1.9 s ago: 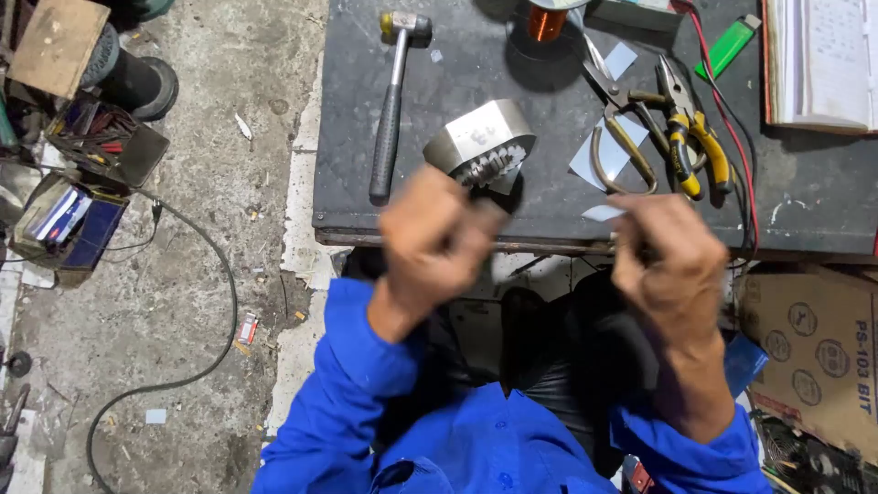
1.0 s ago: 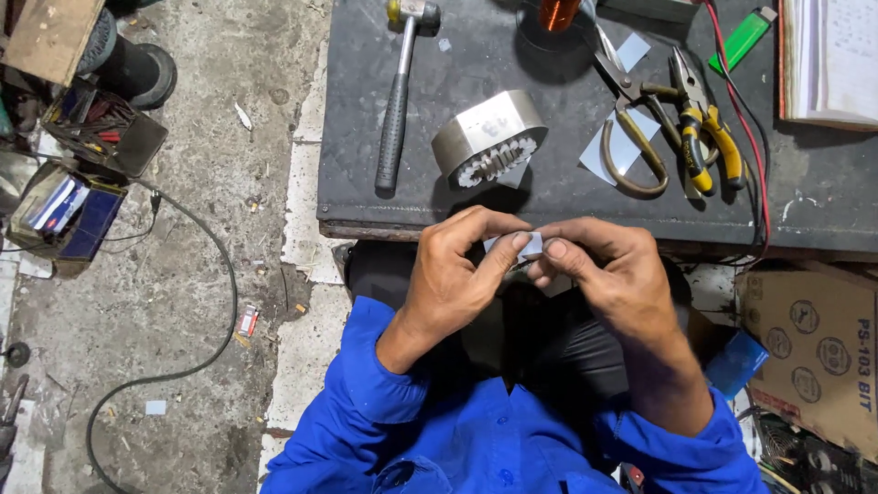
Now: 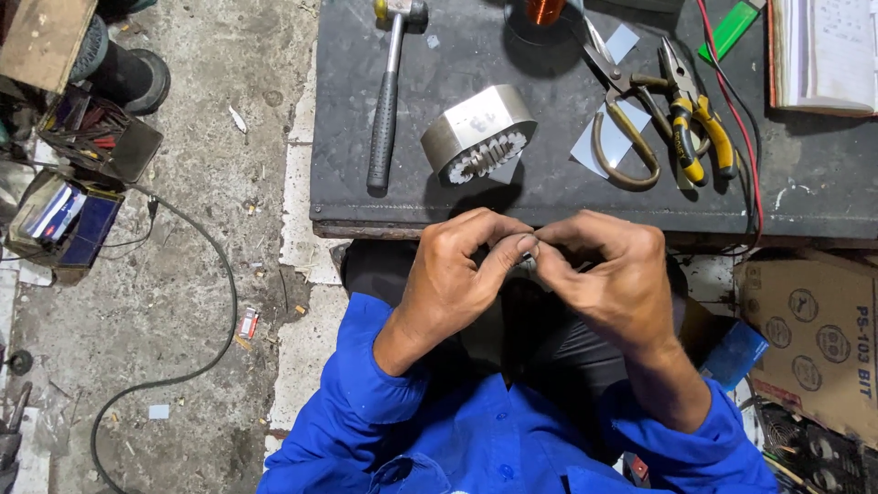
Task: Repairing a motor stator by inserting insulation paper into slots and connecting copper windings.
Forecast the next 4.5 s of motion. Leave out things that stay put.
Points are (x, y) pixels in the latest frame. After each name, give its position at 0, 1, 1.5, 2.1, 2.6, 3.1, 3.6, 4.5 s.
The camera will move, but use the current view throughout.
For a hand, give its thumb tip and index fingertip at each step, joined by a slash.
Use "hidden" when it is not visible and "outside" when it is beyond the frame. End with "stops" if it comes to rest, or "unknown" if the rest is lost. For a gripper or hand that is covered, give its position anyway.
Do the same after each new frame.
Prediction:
small pale insulation paper strip: (527, 252) (520, 253) (531, 248) (539, 253) (540, 266) (532, 257) (550, 236) (540, 248)
left hand: (530, 233)/(532, 231) (518, 229)/(521, 236) (526, 229)/(532, 230) (547, 252)/(547, 245) (540, 263)/(541, 265) (579, 286)/(552, 200) (546, 236)/(549, 225) (536, 238)/(546, 232)
right hand: (528, 246)/(534, 244) (530, 251)/(529, 244) (539, 254)/(540, 242) (552, 253)/(552, 252) (542, 274)/(553, 271) (537, 261)/(536, 258) (556, 232)/(560, 226) (545, 254)/(545, 241)

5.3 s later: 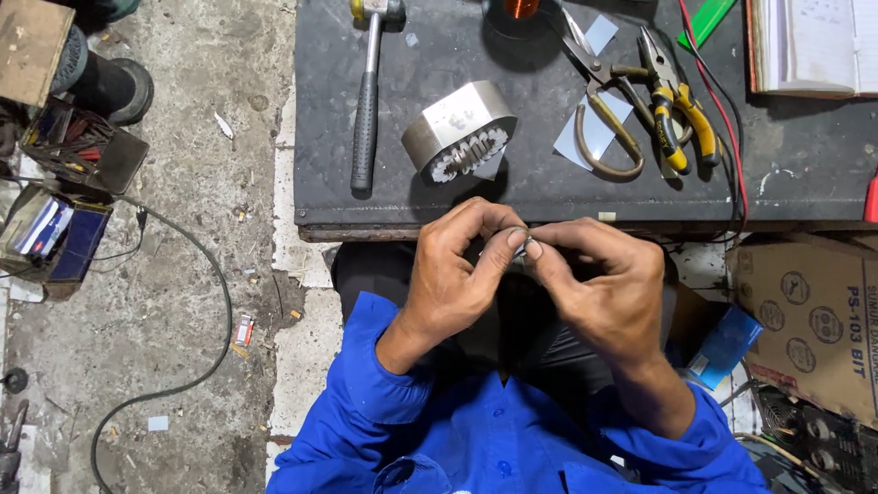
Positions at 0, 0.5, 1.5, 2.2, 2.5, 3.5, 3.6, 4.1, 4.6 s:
small pale insulation paper strip: (523, 247) (510, 246) (472, 231) (482, 234) (484, 234) (491, 230) stops
yellow and black long-nose pliers: (668, 93) (668, 93) (753, 143) (585, 235) (579, 236) (573, 248) (573, 249) (562, 255) (546, 265)
left hand: (522, 225)/(526, 230) (538, 243)/(539, 228) (496, 235)/(503, 227) (506, 237)/(506, 231) (505, 234)/(506, 233) (513, 233)/(515, 230) (512, 233)/(513, 232) (519, 233)/(509, 242) (523, 231)/(522, 245)
right hand: (529, 242)/(528, 236) (539, 246)/(538, 242) (691, 145)/(697, 134) (612, 216)/(578, 188) (610, 228)/(583, 199) (597, 255)/(576, 236) (598, 254)/(575, 235) (576, 264)/(557, 244) (527, 263)/(531, 247)

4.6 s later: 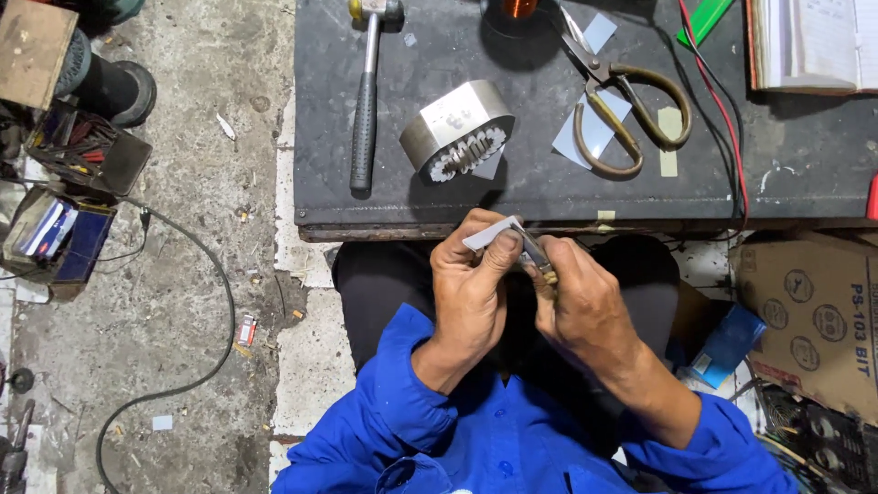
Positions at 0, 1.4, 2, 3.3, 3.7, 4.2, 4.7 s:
small pale insulation paper strip: (490, 232) (544, 244) (511, 227) (496, 230) (499, 226) (507, 223) (505, 230)
yellow and black long-nose pliers: (543, 265) (615, 262) (602, 244) (574, 249) (575, 250) (578, 253) (562, 263)
left hand: (521, 231)/(519, 245) (539, 234)/(544, 226) (539, 246)/(537, 228) (521, 239)/(522, 227) (517, 235)/(519, 232) (521, 233)/(518, 229) (520, 236)/(511, 249)
right hand: (526, 263)/(529, 247) (562, 256)/(573, 232) (563, 242)/(566, 210) (595, 267)/(573, 239) (596, 271)/(572, 242) (587, 264)/(567, 234) (574, 268)/(558, 251)

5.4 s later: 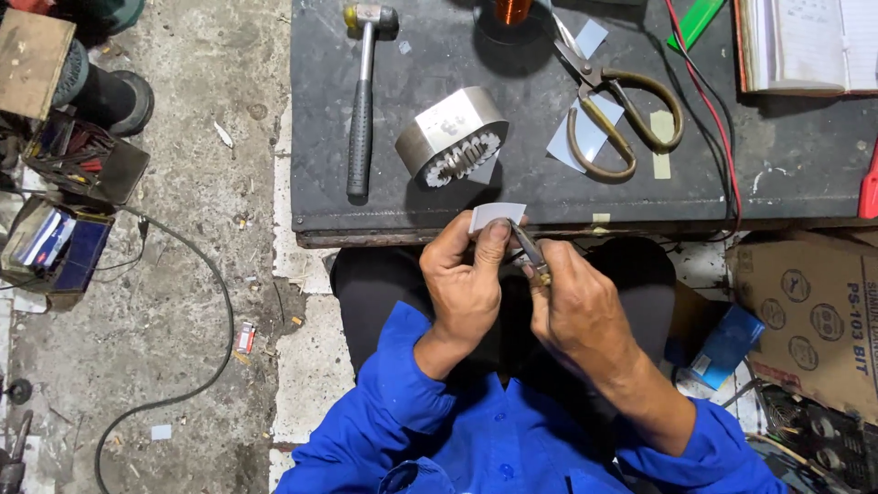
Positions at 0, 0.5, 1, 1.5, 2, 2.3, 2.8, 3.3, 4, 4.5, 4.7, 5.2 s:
small pale insulation paper strip: (498, 214) (433, 212) (493, 232) (515, 249) (510, 255) (509, 249) (508, 238) (503, 229) (507, 247) (510, 259) (517, 262) (510, 250)
yellow and black long-nose pliers: (539, 265) (562, 246) (636, 125) stops
left hand: (503, 218)/(517, 227) (442, 220)/(459, 212) (494, 237)/(505, 262) (513, 257)/(507, 250) (506, 254)/(500, 243) (503, 247)/(506, 245) (510, 261)/(513, 247) (483, 225)/(482, 227) (523, 239)/(516, 219) (512, 238)/(516, 233) (519, 241)/(524, 237) (513, 255)/(524, 244)
right hand: (529, 266)/(535, 256) (540, 250)/(549, 227) (569, 211)/(534, 207) (553, 245)/(524, 249) (513, 245)/(506, 243) (515, 234)/(507, 246) (526, 236)/(528, 251) (496, 258)/(500, 214) (528, 231)/(539, 214) (522, 236)/(516, 232) (537, 237)/(530, 236) (540, 240)/(535, 251)

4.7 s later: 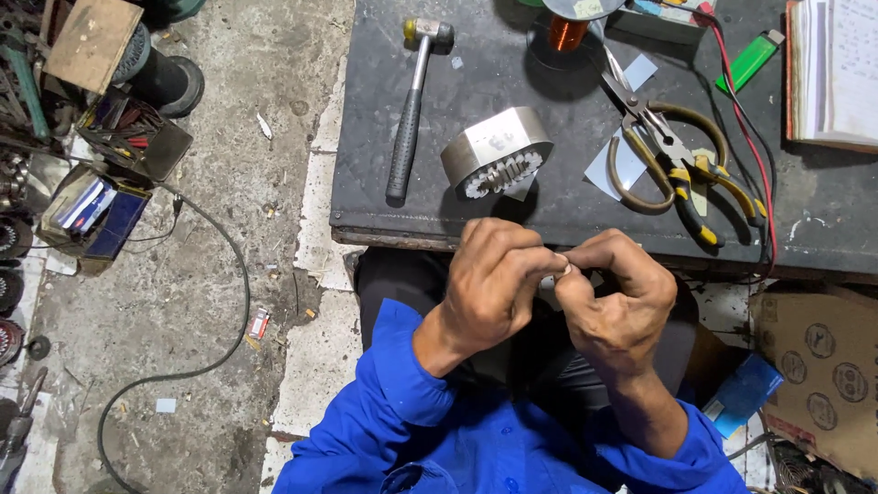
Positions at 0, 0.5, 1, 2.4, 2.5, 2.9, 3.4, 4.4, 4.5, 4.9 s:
small pale insulation paper strip: (549, 279) (543, 266) (537, 254) (527, 238) (528, 241) (535, 254) (530, 275) (515, 210) (511, 200) (485, 181)
steel motor stator: (497, 154) (497, 154) (497, 154) (497, 154) (497, 154) (497, 154) (497, 154) (493, 140) (480, 137) (459, 138)
left hand: (555, 258)/(560, 255) (548, 270)/(559, 261) (547, 271)/(549, 263) (530, 256)/(511, 242) (533, 257)/(513, 245) (529, 255)/(513, 246) (528, 273)/(505, 265) (505, 130)/(481, 119) (476, 117)/(464, 112) (443, 123)/(437, 107)
right hand: (570, 256)/(563, 255) (572, 260)/(566, 270) (567, 262)/(569, 273) (520, 258)/(520, 246) (523, 260)/(521, 252) (519, 265)/(536, 230) (518, 295)/(525, 258) (519, 219)/(524, 202) (513, 212)/(519, 195) (490, 186)/(485, 179)

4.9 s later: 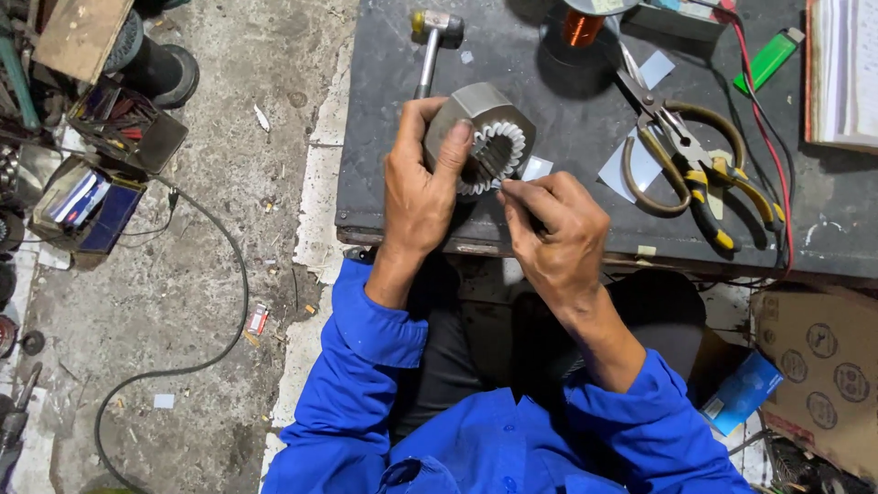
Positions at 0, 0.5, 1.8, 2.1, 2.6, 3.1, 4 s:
small pale insulation paper strip: (502, 182) hidden (504, 201) (501, 205) hidden hidden hidden
steel motor stator: (480, 139) (486, 146) (499, 154) (500, 156) (500, 158) (501, 158) (515, 149)
left hand: (465, 123)/(456, 105) (480, 144)/(465, 117) (502, 162)/(488, 119) (500, 165)/(490, 120) (493, 165)/(488, 124) (499, 170)/(490, 122) (520, 155)/(496, 134)
right hand: (508, 188)/(503, 180) (512, 189)/(503, 195) (506, 214)/(509, 222) (506, 214)/(507, 214) (499, 201)/(515, 204) (504, 201)/(518, 205) (512, 188)/(530, 217)

